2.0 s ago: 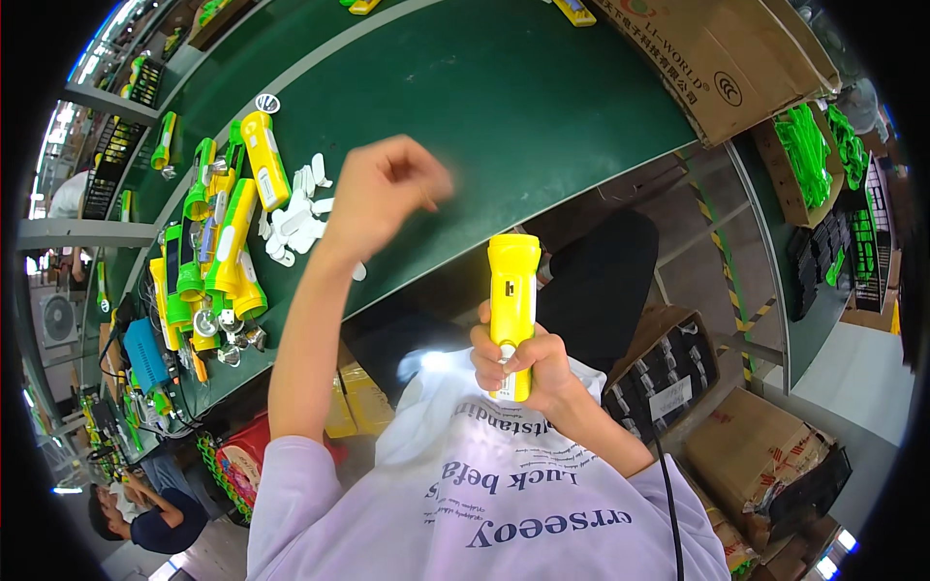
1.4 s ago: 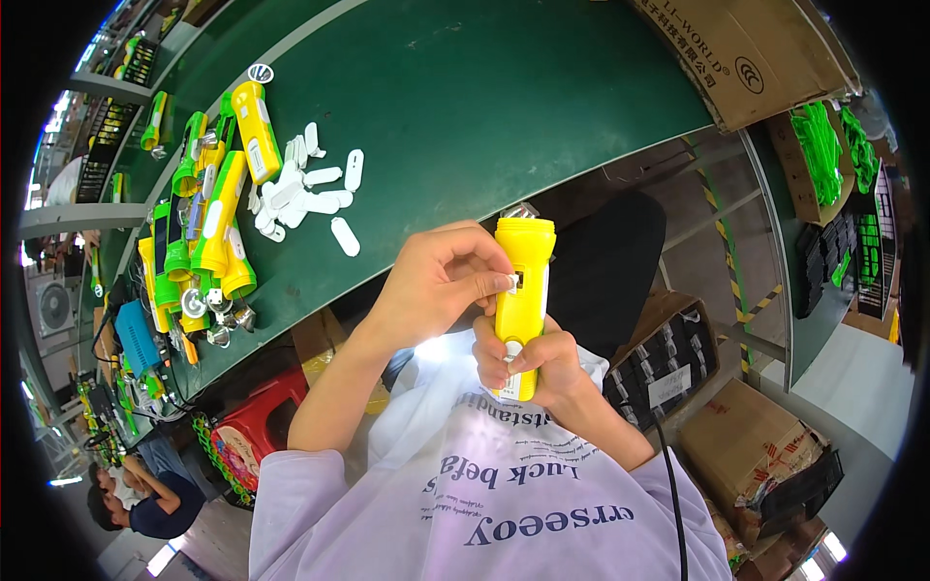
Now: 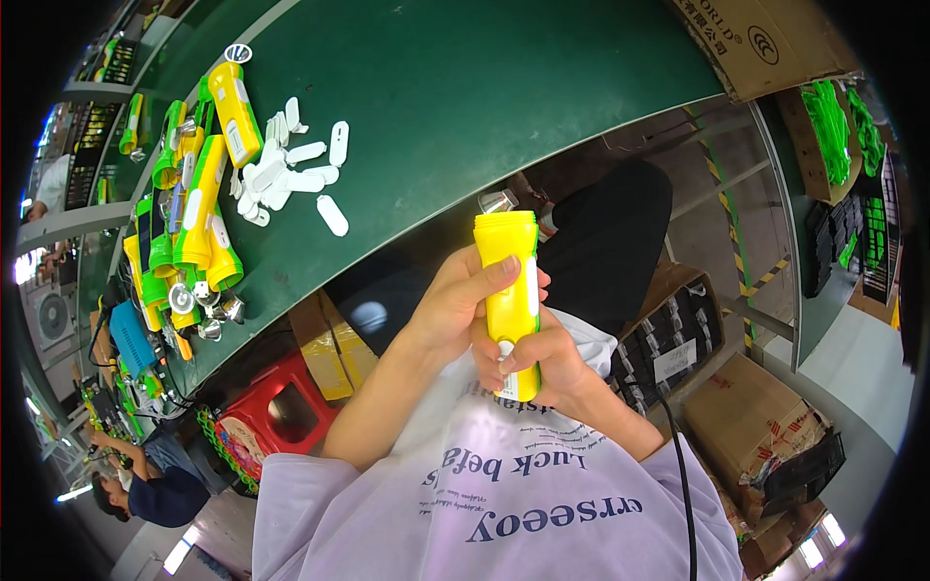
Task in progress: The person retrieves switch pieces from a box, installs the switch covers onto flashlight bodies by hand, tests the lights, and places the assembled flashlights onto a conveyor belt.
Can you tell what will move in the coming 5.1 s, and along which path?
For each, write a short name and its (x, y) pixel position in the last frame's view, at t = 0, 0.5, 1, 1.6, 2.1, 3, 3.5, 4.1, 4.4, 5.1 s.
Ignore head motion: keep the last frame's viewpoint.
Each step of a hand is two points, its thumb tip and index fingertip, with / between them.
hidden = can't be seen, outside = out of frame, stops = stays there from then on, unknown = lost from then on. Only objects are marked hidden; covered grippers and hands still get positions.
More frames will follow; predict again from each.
yellow and green flashlight: (511, 305) (509, 309) (509, 311) (509, 310) (506, 311) (326, 36) (182, 43) (169, 56) stops
left hand: (518, 266)/(530, 261) (512, 268)/(528, 268) (503, 263)/(531, 271) (512, 267)/(531, 271) (515, 283)/(527, 264) (320, 111)/(289, 73) (195, 48)/(178, 67) outside outside outside
right hand: (516, 367)/(485, 326) (512, 369)/(485, 330) (510, 368)/(492, 336) (518, 365)/(501, 342) (515, 370)/(497, 341) (630, 71)/(645, 20) (577, 114)/(578, 98) (584, 119)/(580, 99) (581, 116)/(576, 97) (570, 101)/(571, 79)

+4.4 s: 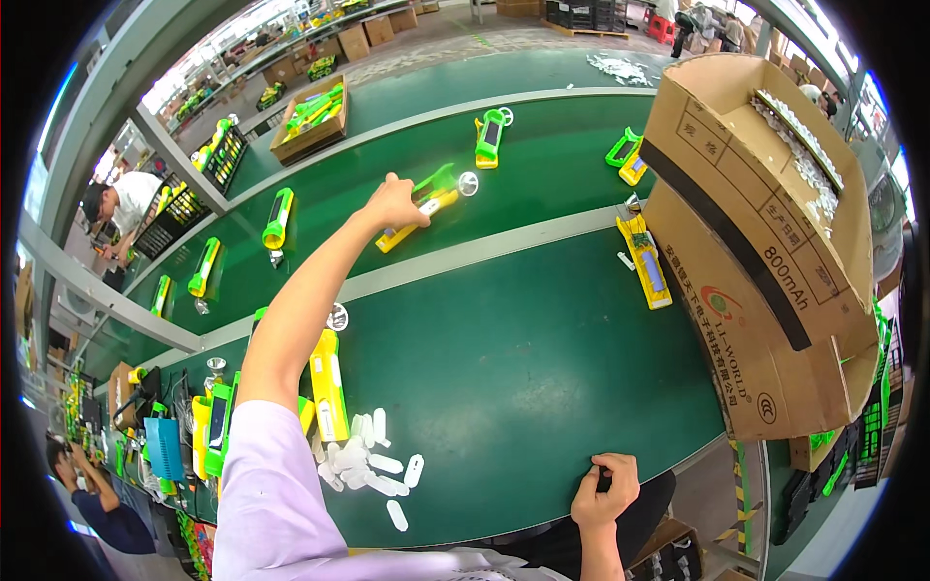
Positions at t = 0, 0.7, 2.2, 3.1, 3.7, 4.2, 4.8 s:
yellow and green flashlight: (417, 211) (489, 354) outside (520, 579) (523, 580) (525, 580) (530, 570)
left hand: (423, 227)/(406, 190) (481, 348)/(480, 266) outside/(497, 546) outside/(498, 548) outside/(501, 545) outside/(501, 546) outside/(514, 559)
right hand: (597, 471)/(598, 461) (591, 468)/(597, 457) (532, 566)/(520, 532) (528, 568)/(518, 535) (531, 570)/(525, 536) (530, 578)/(529, 539) outside/(528, 540)

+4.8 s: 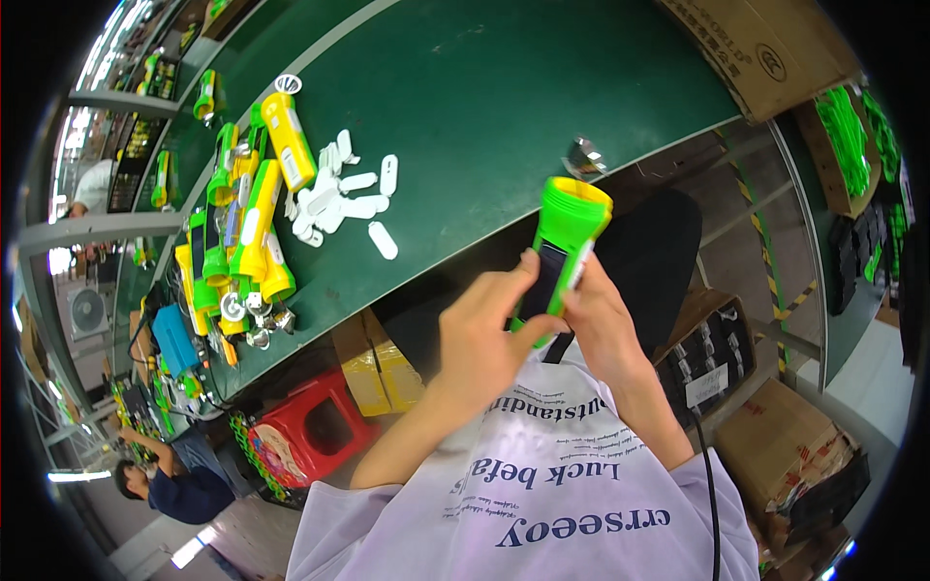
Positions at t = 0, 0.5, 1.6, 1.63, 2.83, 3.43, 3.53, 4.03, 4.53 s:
yellow and green flashlight: (559, 259) (573, 304) (591, 322) (591, 321) (595, 326) (600, 329) (587, 331) (587, 327) (571, 336)
white oval plastic cover: (382, 240) (382, 240) (415, 236) (421, 237) (569, 309) (581, 321) (568, 318) (565, 325) hidden
left hand: (556, 321)/(536, 255) (564, 316)/(548, 307) (407, 237)/(397, 219) (411, 237)/(404, 219) (563, 328)/(563, 298) (572, 322)/(576, 313) (578, 321)/(575, 312) (592, 327)/(572, 318) (591, 323)/(561, 293)
right hand: (560, 296)/(549, 236) (537, 333)/(559, 286) (554, 351)/(572, 305) (554, 351)/(573, 307) (561, 359)/(570, 306) (562, 368)/(565, 316) (555, 369)/(564, 311) (548, 361)/(569, 314) (527, 378)/(551, 321)

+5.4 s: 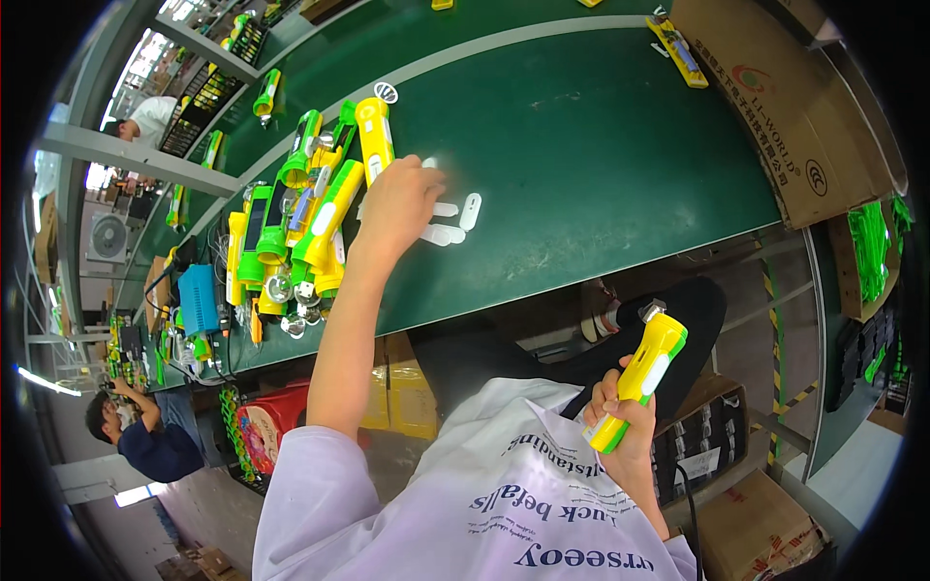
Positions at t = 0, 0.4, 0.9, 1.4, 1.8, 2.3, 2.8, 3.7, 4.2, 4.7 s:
yellow and green flashlight: (639, 381) (639, 382) (621, 389) (616, 391) (629, 399) (629, 400) (627, 400) (615, 407) (619, 410) (608, 409)
small white switch piece: hidden hidden (605, 353) (590, 368) (611, 380) (624, 393) (624, 388) hidden hidden hidden
left hand: (435, 186)/(434, 176) (445, 189)/(441, 177) (607, 371)/(580, 362) (612, 378)/(587, 373) (612, 381)/(625, 366) (614, 392)/(621, 384) (619, 387)/(606, 378) (624, 382)/(635, 385) (627, 374)/(635, 392) (613, 368)/(624, 395)
right hand: (611, 408)/(625, 361) (612, 408)/(624, 360) (601, 429)/(595, 372) (597, 436)/(590, 384) (616, 449)/(598, 396) (620, 455)/(608, 423) (615, 454)/(609, 426) (601, 451)/(592, 433) (612, 442)/(600, 431) (603, 443)/(591, 433)

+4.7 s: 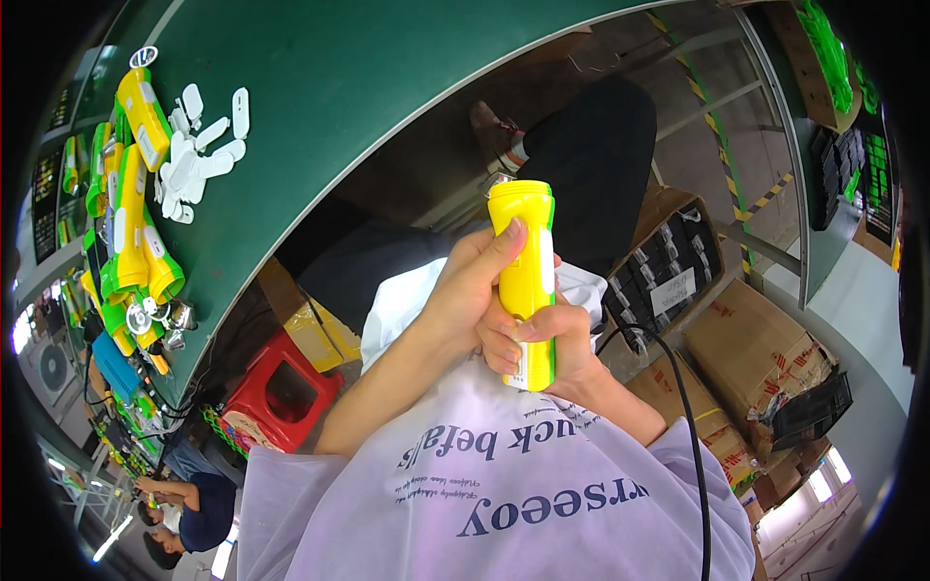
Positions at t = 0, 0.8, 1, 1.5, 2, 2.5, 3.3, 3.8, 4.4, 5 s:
yellow and green flashlight: (526, 283) (521, 290) (517, 290) (506, 297) (501, 266) (365, 155) hidden (88, 88) (79, 119) (79, 119)
left hand: (511, 223)/(547, 252) (503, 240)/(544, 255) (495, 243)/(538, 254) (476, 246)/(524, 255) (322, 486)/(293, 437) unknown
right hand: (531, 338)/(511, 325) (531, 341)/(513, 329) (532, 347)/(511, 334) (525, 359)/(502, 341) (507, 316)/(484, 235) (459, 183)/(411, 117) outside outside outside (421, 130)/(375, 116)

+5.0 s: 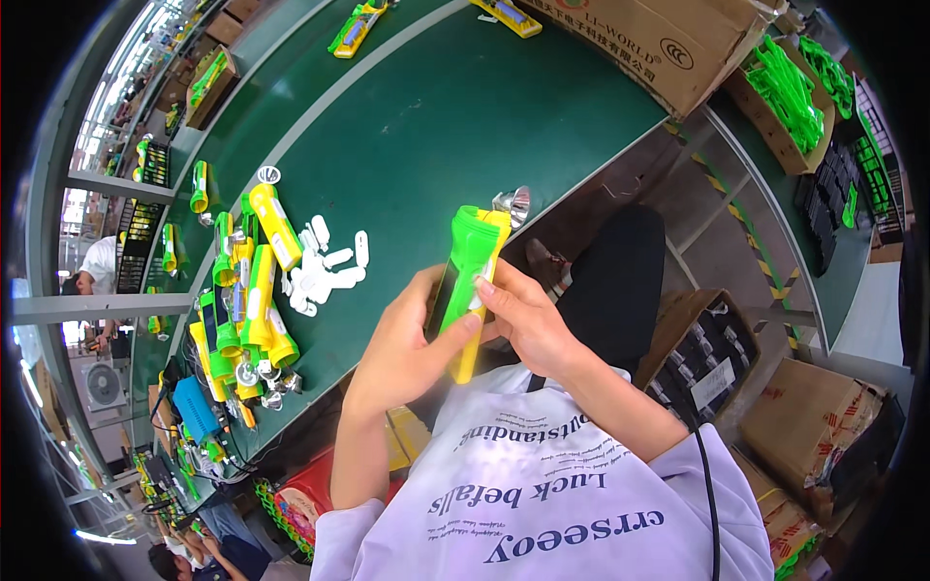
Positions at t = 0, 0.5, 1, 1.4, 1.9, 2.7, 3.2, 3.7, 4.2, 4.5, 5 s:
yellow and green flashlight: (468, 288) (465, 303) (468, 303) (473, 301) (482, 306) (502, 319) (540, 320) (555, 313) (548, 319) stops
white oval plastic cover: (337, 257) (337, 257) (337, 257) (337, 257) (337, 257) (337, 257) (339, 254) (341, 251) (337, 243) (510, 308) (527, 314)
left hand: (477, 321)/(457, 274) (475, 341)/(456, 279) (474, 335)/(461, 284) (481, 335)/(466, 285) (495, 336)/(479, 295) (524, 347)/(503, 317) (372, 242)/(358, 239) (346, 252)/(341, 241) (345, 251)/(345, 228) (512, 326)/(512, 282) (520, 328)/(518, 293)
right hand: (483, 275)/(456, 263) (478, 302)/(459, 281) (485, 306)/(462, 282) (492, 306)/(465, 281) (497, 313)/(492, 275) (507, 346)/(519, 288) (523, 357)/(545, 297) (537, 348)/(559, 291) (528, 360)/(545, 298) (527, 368)/(538, 299) (524, 361)/(543, 293)

